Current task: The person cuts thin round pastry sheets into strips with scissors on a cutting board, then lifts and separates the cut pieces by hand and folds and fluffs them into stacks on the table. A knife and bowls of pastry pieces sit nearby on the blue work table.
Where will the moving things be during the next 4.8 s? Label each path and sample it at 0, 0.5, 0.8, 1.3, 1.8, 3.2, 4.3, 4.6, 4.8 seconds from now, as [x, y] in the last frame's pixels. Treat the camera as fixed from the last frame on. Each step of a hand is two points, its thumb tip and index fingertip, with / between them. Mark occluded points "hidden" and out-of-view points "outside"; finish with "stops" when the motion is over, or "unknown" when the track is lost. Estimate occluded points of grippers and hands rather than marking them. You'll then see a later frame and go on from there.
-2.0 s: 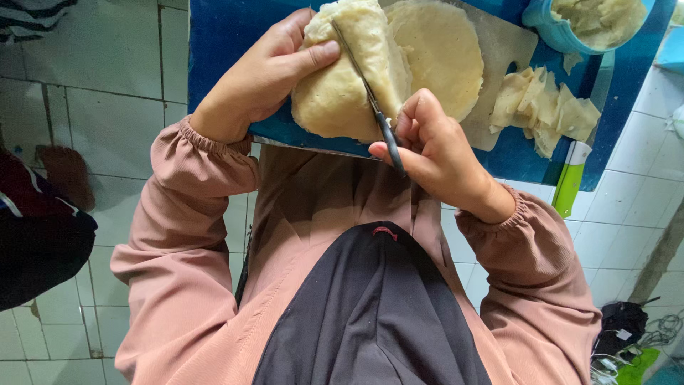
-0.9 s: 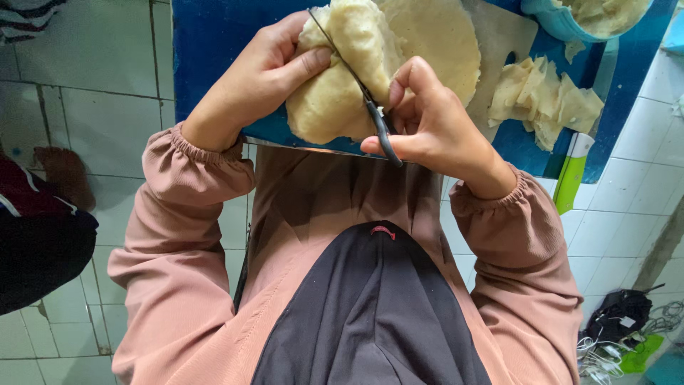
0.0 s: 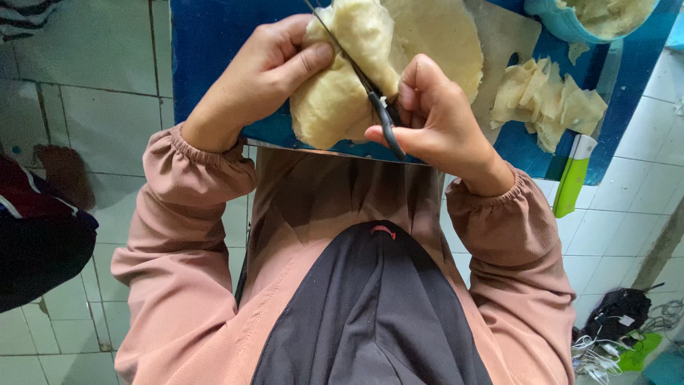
black-handled scissors: [374, 96] [363, 92] [363, 83] [362, 81] [355, 86] [537, 102] [539, 96] stops
half-round stack of pastry sheets: [326, 98] [319, 97] [316, 93] [314, 94] [308, 96] [300, 96] [433, 160] [543, 155] [535, 159]
half-round stack of pastry sheets: [366, 37] [365, 34] [362, 32] [359, 31] [356, 30] [369, 60] [369, 60] [351, 62] [352, 61]
left hand: [330, 56]/[338, 54] [326, 45]/[339, 45] [321, 36]/[331, 43] [325, 41]/[329, 50] [317, 38]/[330, 51] [299, 121]/[292, 50] [415, 177]/[428, 137] [335, 40]/outside [337, 50]/outside
right hand: [371, 135]/[411, 103] [358, 131]/[396, 94] [358, 118]/[397, 94] [356, 117]/[396, 95] [348, 124]/[391, 94] [531, 143]/[570, 105] [414, 162]/[428, 113] [524, 170]/[554, 133] [519, 175]/[544, 145]

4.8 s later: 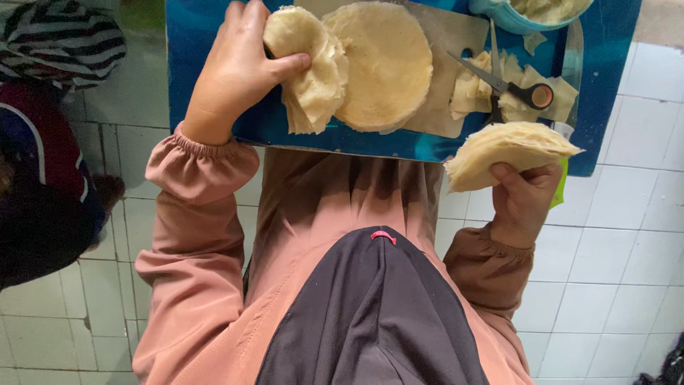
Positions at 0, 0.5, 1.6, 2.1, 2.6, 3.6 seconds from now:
green-handled knife: [564, 126] [564, 126] [564, 126] [564, 126] [564, 126] [488, 156]
half-round stack of pastry sheets: [509, 151] [496, 150] [490, 157] [403, 55] [381, 59] [384, 59]
half-round stack of pastry sheets: [311, 66] [277, 63] [213, 49] stops
round stack of pastry sheets: [379, 66] [379, 66] [364, 58] [319, 34] [262, 4] [262, 4]
left hand: [305, 62]/[271, 18] [270, 56]/[243, 5] [336, 40]/[328, 9] unknown
right hand: [494, 168]/[518, 136] [487, 167]/[502, 140] [498, 162]/[503, 137] [418, 61]/[418, 36] [411, 61]/[430, 55] [478, 168]/[506, 146]

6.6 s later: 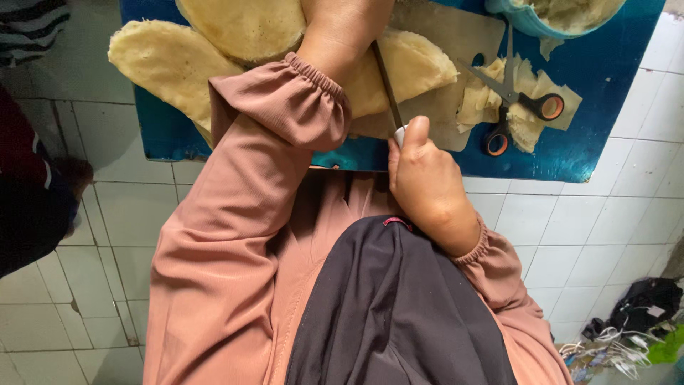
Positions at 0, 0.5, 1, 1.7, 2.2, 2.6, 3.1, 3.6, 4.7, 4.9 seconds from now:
black-handled scissors: [511, 98] [511, 98] [511, 98] [511, 98] [511, 98] [511, 98] [537, 128] [550, 136] [396, 162] [395, 161]
green-handled knife: [399, 126] [399, 126] [410, 121] [414, 127] [592, 138] [613, 153] stops
half-round stack of pastry sheets: hidden hidden [396, 57] [379, 49] [380, 59] [377, 60] [385, 68] [382, 68] [385, 95] [383, 93]
right hand: [391, 142]/[416, 137] [393, 138]/[418, 133] [394, 125]/[418, 119] [387, 121]/[409, 111] [562, 142]/[598, 131] [503, 145]/[540, 109] [522, 153]/[543, 129] [515, 172]/[558, 138] [381, 189]/[384, 168] [383, 188]/[387, 169]

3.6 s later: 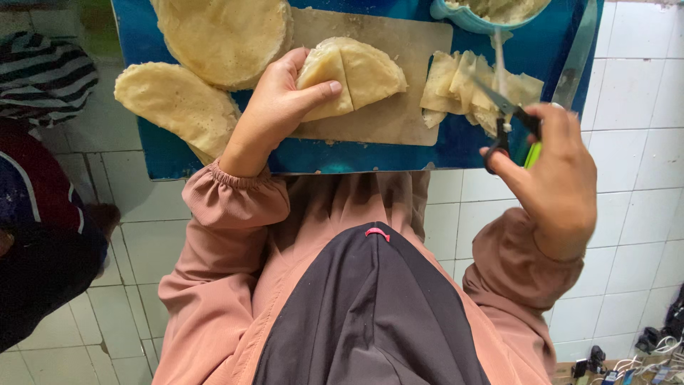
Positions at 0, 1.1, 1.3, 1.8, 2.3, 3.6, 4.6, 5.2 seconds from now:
black-handled scissors: [507, 112] [369, 155] [370, 155] [370, 157] [375, 159] [365, 146] [362, 143] [452, 169]
half-round stack of pastry sheets: [348, 75] [352, 97] [351, 95] [357, 110] [361, 123] [355, 120] [338, 125] [368, 110]
left hand: [339, 87]/[334, 71] [339, 105]/[348, 84] [337, 104]/[344, 83] [347, 99]/[351, 97] [354, 108]/[350, 102] [350, 114]/[351, 111] [340, 110]/[336, 116] [356, 125]/[360, 91]
right hand: [490, 156]/[523, 117] [363, 185]/[365, 166] [366, 185]/[369, 168] [364, 188]/[365, 166] [365, 187]/[368, 164] [358, 174]/[362, 154] [356, 166]/[365, 151] [463, 220]/[439, 184]

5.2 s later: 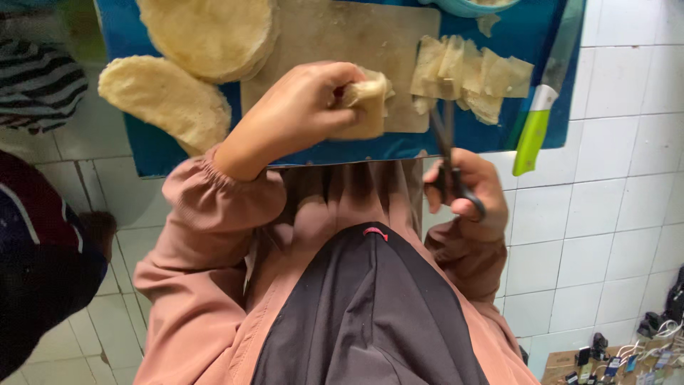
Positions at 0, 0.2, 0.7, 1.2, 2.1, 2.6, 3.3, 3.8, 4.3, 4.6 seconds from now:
black-handled scissors: [447, 158] [535, 182] [559, 71] [538, 36] [573, 63] [544, 74] [568, 64] [539, 89] [561, 74] [554, 79]
half-round stack of pastry sheets: [360, 104] [352, 100] [361, 117] [462, 63] outside outside outside outside outside hidden
half-round stack of pastry sheets: [167, 97] [167, 97] [167, 97] [167, 97] [167, 97] [167, 97] [167, 97] [197, 108] [333, 53] [323, 70]
left hand: [348, 119]/[351, 85] [349, 114]/[343, 61] [361, 127]/[343, 95] [476, 62]/[461, 19] unknown
right hand: [460, 210]/[435, 176] [525, 225]/[502, 186] [516, 99]/[558, 90] [519, 69]/[554, 64] [544, 87]/[578, 87] [521, 94]/[552, 85] [531, 95]/[570, 80] [508, 114]/[541, 103] [534, 88]/[575, 84] [524, 97]/[561, 90]

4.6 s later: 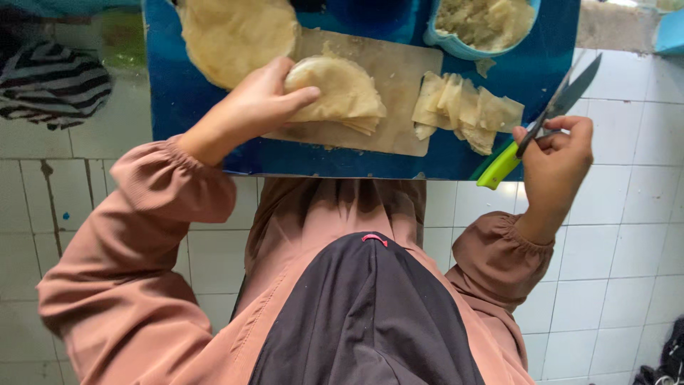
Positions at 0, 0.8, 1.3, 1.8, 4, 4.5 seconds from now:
black-handled scissors: [542, 119] [529, 56] stops
green-handled knife: [532, 132] [532, 132] [539, 142] [367, 158] [339, 151] [340, 151]
half-round stack of pastry sheets: [336, 93] [332, 103] [328, 102] [326, 110] hidden [335, 115]
left hand: [314, 91]/[295, 78] [300, 107]/[285, 101] [294, 108]/[280, 96] [296, 122]/[283, 118] unknown
right hand: [516, 133]/[549, 130] [531, 94]/[542, 94] [522, 165]/[557, 143] [365, 181]/[374, 159] [338, 169]/[353, 158] [339, 170]/[355, 162]

